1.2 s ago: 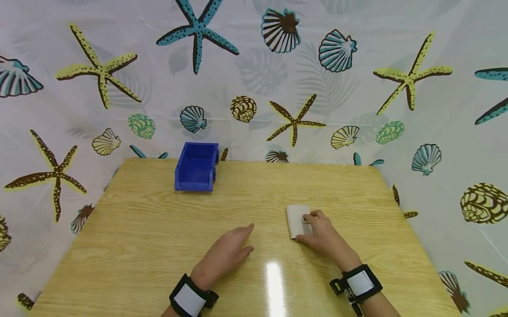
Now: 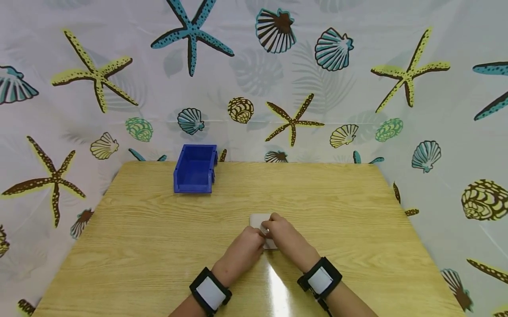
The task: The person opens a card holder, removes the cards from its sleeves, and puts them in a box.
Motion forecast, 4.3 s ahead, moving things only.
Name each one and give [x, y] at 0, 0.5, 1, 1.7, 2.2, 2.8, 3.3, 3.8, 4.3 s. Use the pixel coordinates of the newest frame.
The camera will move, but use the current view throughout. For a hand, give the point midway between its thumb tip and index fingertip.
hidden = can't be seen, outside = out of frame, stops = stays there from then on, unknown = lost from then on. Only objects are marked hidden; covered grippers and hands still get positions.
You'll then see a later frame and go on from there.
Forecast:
beige card holder: [263, 230] [262, 229] [264, 230] [264, 230] [263, 232] [255, 231] [252, 231] stops
left hand: [265, 240] [265, 244] [270, 242] [275, 233] [259, 224] [241, 225] [248, 234] stops
right hand: [265, 229] [268, 227] [284, 228] [283, 228] [282, 229] [283, 230] [274, 228] [266, 231] [265, 222]

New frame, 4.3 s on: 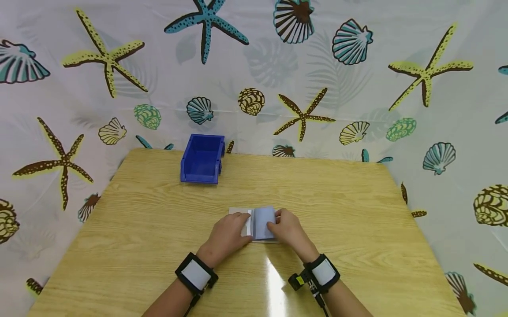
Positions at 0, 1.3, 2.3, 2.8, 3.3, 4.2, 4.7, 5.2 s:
beige card holder: [256, 225] [257, 225] [256, 225] [256, 225] [255, 226] [256, 225] [254, 228] [248, 232]
black card: hidden [246, 223] [247, 224] [247, 224] [249, 224] [259, 192] [217, 171] [204, 170]
left hand: [253, 223] [248, 225] [250, 229] [250, 229] stops
right hand: [272, 217] [256, 218] [255, 220] [255, 220] [258, 219] [264, 188] [223, 169] [212, 169]

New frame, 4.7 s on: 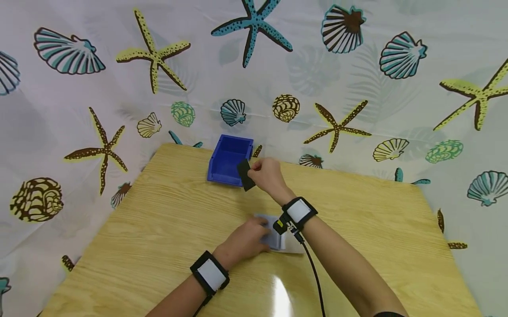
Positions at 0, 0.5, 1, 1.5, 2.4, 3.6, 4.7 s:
black card: [246, 174] [232, 171] [235, 169] stops
right hand: [253, 173] [239, 171] [247, 176] [280, 212] [274, 231] [296, 222] [284, 233]

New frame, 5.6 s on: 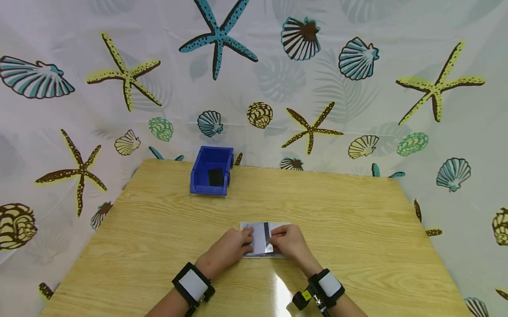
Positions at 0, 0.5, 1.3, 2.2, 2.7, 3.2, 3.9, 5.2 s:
white card with black stripe: [263, 238] [274, 235] [252, 212] [215, 174] [215, 179] stops
left hand: [257, 241] [259, 238] [246, 215] [213, 174] [215, 176] [240, 209] [253, 238] [251, 243]
right hand: [271, 235] [282, 232] [276, 226] [277, 238] [278, 239] [272, 238] [253, 245] [279, 235]

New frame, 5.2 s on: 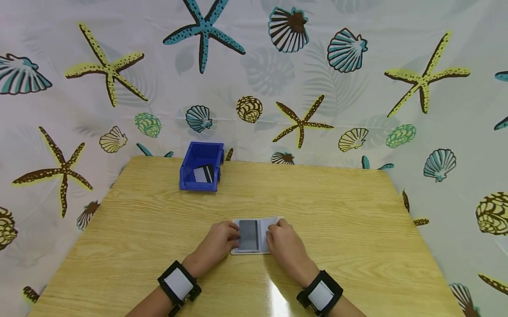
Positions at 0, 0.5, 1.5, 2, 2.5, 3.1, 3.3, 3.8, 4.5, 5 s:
black card: [249, 235] [249, 235] [254, 234] [260, 235] [267, 224] [246, 199] [217, 179] [204, 170] [209, 174] [207, 175]
left hand: [243, 238] [243, 237] [244, 237] [242, 236] [250, 228] [237, 203] [214, 185] [202, 171] [214, 180] [247, 234]
right hand: [270, 230] [263, 235] [262, 233] [268, 232] [274, 222] [266, 222] [266, 233] [267, 239] [264, 239] [261, 238]

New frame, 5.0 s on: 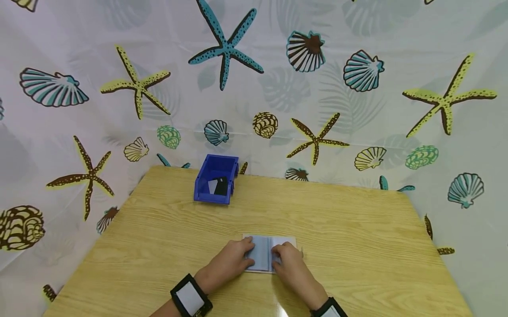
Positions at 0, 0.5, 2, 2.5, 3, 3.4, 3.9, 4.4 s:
teal card with black stripe: hidden hidden [259, 253] [259, 253] [260, 253] [260, 252] [269, 251] [279, 247]
right hand: [272, 253] [251, 254] [281, 248] [287, 254] [268, 254] [268, 253] [278, 251] [288, 245]

